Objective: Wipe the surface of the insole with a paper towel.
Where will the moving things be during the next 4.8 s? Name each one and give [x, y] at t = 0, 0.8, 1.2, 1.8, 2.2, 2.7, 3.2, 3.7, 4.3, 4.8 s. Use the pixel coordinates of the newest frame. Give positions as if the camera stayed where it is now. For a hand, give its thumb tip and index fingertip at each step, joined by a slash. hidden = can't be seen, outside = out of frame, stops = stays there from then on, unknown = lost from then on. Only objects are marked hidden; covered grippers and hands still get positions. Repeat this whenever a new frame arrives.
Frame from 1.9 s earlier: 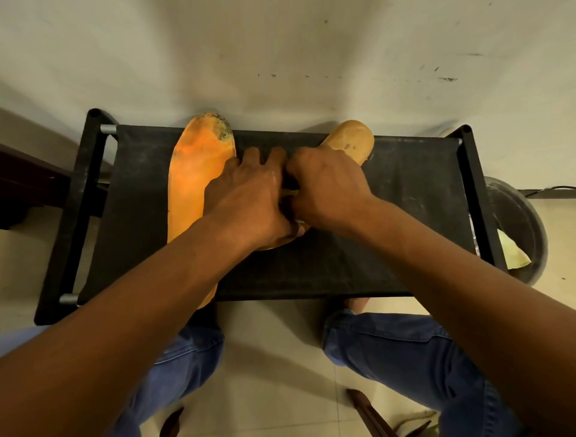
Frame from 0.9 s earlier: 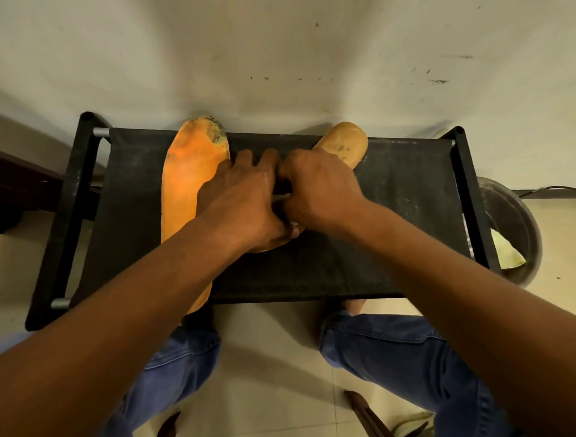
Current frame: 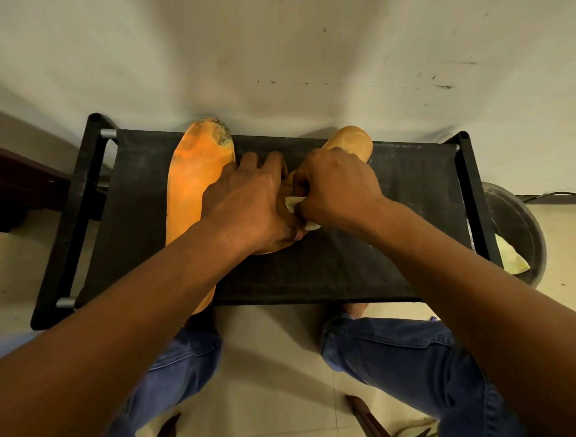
orange insole with tan underside: [288, 205] [287, 206] [288, 205] [288, 207] [289, 206] [292, 204] [292, 203] [270, 233] stops
crumpled paper towel: [300, 210] [308, 210] [310, 192] [302, 203] [330, 185] [344, 152] [342, 148] [330, 156] [305, 193] [305, 192]
left hand: [305, 237]/[281, 174] [305, 235]/[283, 172] [302, 235]/[282, 173] [304, 235]/[281, 174] [304, 236]/[285, 173] [317, 232]/[285, 168] [302, 211]/[285, 167] [261, 214]/[271, 207] [276, 207]/[257, 194] [278, 204]/[250, 192]
right hand: [296, 196]/[296, 185] [304, 195]/[308, 188] [301, 187]/[308, 169] [295, 194]/[299, 182] [330, 173]/[339, 156] [337, 150]/[344, 148] [333, 144]/[340, 144] [320, 151]/[327, 150] [294, 192]/[300, 184] [300, 187]/[308, 174]

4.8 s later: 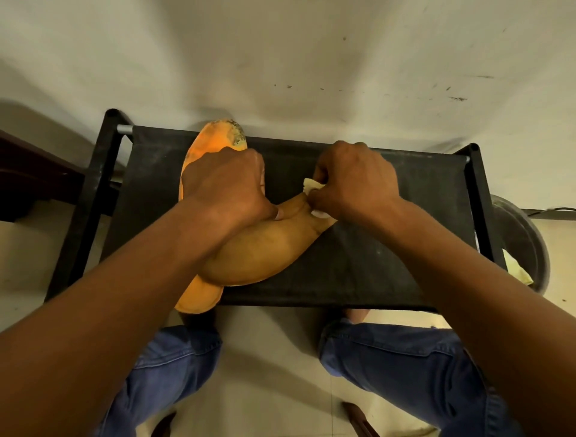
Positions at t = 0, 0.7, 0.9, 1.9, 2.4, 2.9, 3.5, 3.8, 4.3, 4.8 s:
crumpled paper towel: [315, 196] [294, 218] [317, 196] [316, 205] [320, 207] [335, 201] [328, 222] [336, 212] [333, 214] [333, 198]
left hand: [289, 207]/[262, 193] [280, 211]/[262, 155] [287, 212]/[264, 152] [286, 211]/[265, 149] [288, 211]/[264, 150] [301, 209]/[270, 152] stops
right hand: [311, 191]/[319, 179] [292, 215]/[296, 199] [317, 188]/[321, 175] [315, 196]/[318, 182] [315, 205]/[316, 194] [323, 199]/[328, 184] [317, 218]/[323, 194] [327, 204]/[333, 184] [324, 204]/[329, 180] [328, 190]/[334, 166]

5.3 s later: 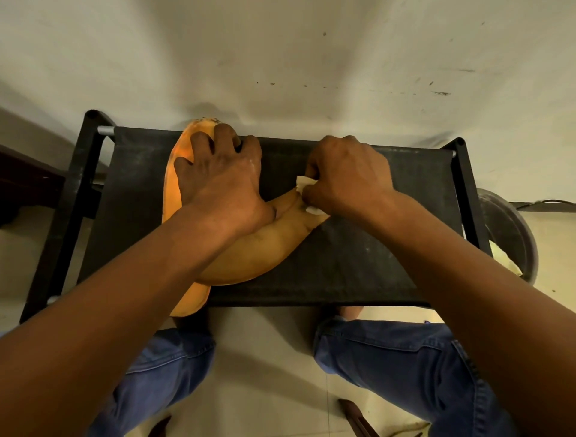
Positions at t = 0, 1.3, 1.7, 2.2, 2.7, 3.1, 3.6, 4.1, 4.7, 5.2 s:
crumpled paper towel: [308, 195] [285, 219] [301, 200] [322, 185] [337, 180] [299, 206] [321, 183] [299, 191] [296, 190] [290, 197]
left hand: [281, 207]/[254, 147] [269, 212]/[254, 146] [279, 207]/[255, 147] [277, 209]/[256, 147] [278, 210]/[257, 146] [282, 205]/[255, 145] [277, 210]/[257, 148] [282, 208]/[256, 150] stops
right hand: [306, 189]/[311, 169] [279, 212]/[285, 194] [301, 190]/[306, 175] [326, 175]/[330, 159] [336, 172]/[345, 154] [295, 197]/[301, 183] [324, 174]/[329, 159] [301, 183]/[306, 171] [297, 182]/[305, 171] [288, 189]/[295, 177]

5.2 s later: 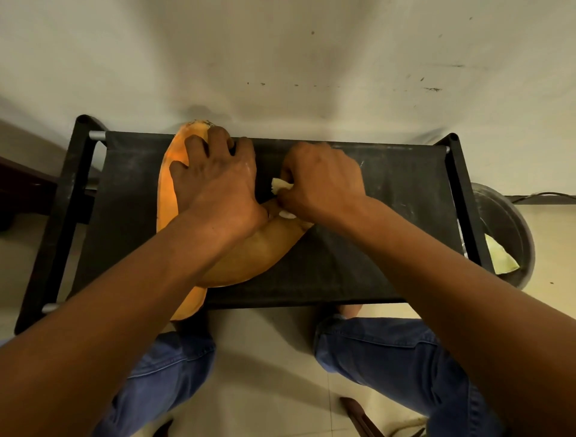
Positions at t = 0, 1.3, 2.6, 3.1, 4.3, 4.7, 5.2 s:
orange insole with tan underside: [265, 236] [266, 235] [248, 206] [249, 205] [248, 220] [242, 222] [239, 225]
crumpled paper towel: [283, 196] [333, 182] [318, 185] [313, 189] [293, 195] [259, 214] [252, 217]
left hand: [274, 209]/[246, 149] [271, 208]/[248, 151] [295, 205]/[274, 173] [282, 201]/[279, 174] [238, 219]/[275, 173] [237, 219]/[269, 173] [239, 216]/[273, 181]
right hand: [280, 189]/[287, 176] [336, 170]/[338, 150] [312, 180]/[321, 162] [313, 181]/[319, 163] [292, 182]/[298, 171] [257, 202]/[261, 194] [246, 205]/[253, 196]

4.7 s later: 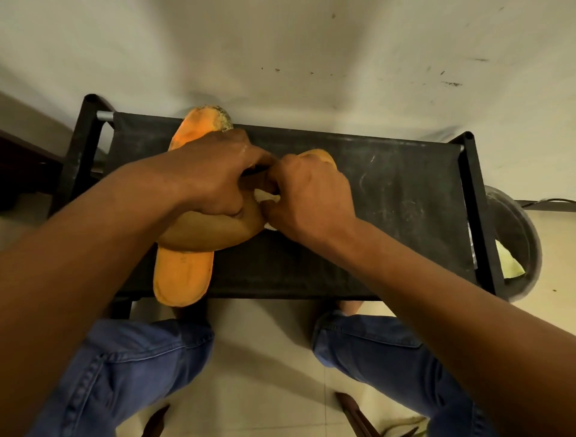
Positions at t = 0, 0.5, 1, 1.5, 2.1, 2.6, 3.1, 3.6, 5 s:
orange insole with tan underside: [249, 212] [246, 215] [251, 210] [253, 210] [257, 203] [258, 202] [254, 202] [268, 204] [274, 204]
crumpled paper towel: [266, 205] [260, 207] [285, 194] [296, 187] [318, 166] [334, 171] [335, 194] [336, 140] [373, 197]
left hand: [245, 209]/[278, 164] [246, 205]/[282, 172] [242, 205]/[284, 162] [244, 203]/[286, 158] [291, 198]/[290, 156] [291, 197]/[291, 155] [292, 198]/[287, 153] [278, 206]/[263, 161] [257, 207]/[252, 193]
right hand: [266, 192]/[270, 184] [254, 195]/[262, 186] [287, 185]/[287, 174] [297, 177]/[300, 165] [315, 160]/[317, 155] [331, 164]/[340, 148] [324, 189]/[333, 175] [334, 142]/[331, 130] [379, 203]/[374, 186]

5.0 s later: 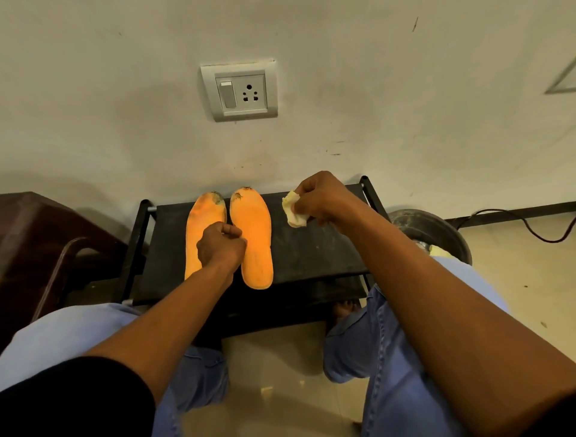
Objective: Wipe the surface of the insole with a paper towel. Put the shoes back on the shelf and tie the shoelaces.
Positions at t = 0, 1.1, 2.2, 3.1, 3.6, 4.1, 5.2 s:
orange insole with tan underside: [254, 236] [254, 236] [238, 238] [242, 238] [240, 238] [240, 238] hidden
crumpled paper towel: [293, 209] [265, 236] [271, 224] [274, 230] [352, 197] [443, 251] outside
left hand: [242, 237]/[238, 229] [230, 247]/[195, 226] [254, 236]/[226, 219] [263, 249]/[247, 224] [335, 224]/[326, 196] [390, 258]/[393, 226] outside
right hand: [296, 211]/[293, 204] [261, 230]/[266, 228] [275, 219]/[271, 214] [278, 223]/[276, 218] [358, 193]/[358, 190] [446, 249]/[450, 249] outside

